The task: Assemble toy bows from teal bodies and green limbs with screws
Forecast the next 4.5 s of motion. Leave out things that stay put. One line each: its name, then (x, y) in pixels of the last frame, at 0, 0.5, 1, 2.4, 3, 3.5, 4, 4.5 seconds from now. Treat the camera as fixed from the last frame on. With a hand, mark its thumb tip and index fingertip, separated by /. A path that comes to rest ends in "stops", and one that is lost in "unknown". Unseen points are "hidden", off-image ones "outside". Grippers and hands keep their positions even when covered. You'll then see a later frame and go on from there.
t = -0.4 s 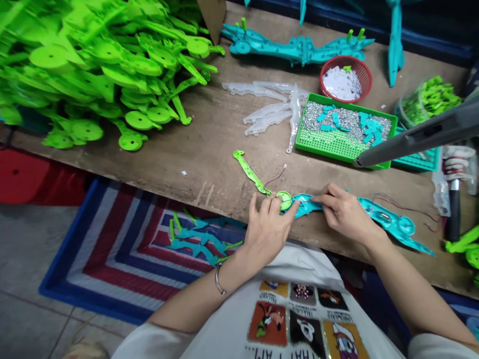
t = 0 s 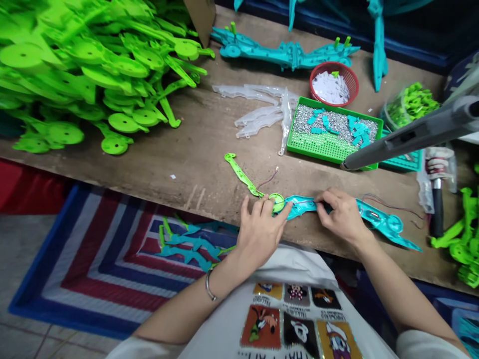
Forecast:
teal toy bow body: (347, 210) (343, 211) (333, 211) (330, 217) stops
thin wire with small LED: (266, 182) (267, 183) (268, 183) (255, 188) (250, 189) (246, 185) stops
left hand: (283, 221)/(291, 204) (283, 223)/(291, 205) (282, 223)/(285, 206) (268, 220)/(269, 204) (255, 207)/(255, 194) stops
right hand: (321, 203)/(317, 204) (324, 207)/(318, 209) (322, 201)/(320, 202) (256, 182)/(252, 185) (245, 182)/(241, 187) (239, 172)/(234, 174) (245, 171)/(239, 172) (239, 171)/(234, 172)

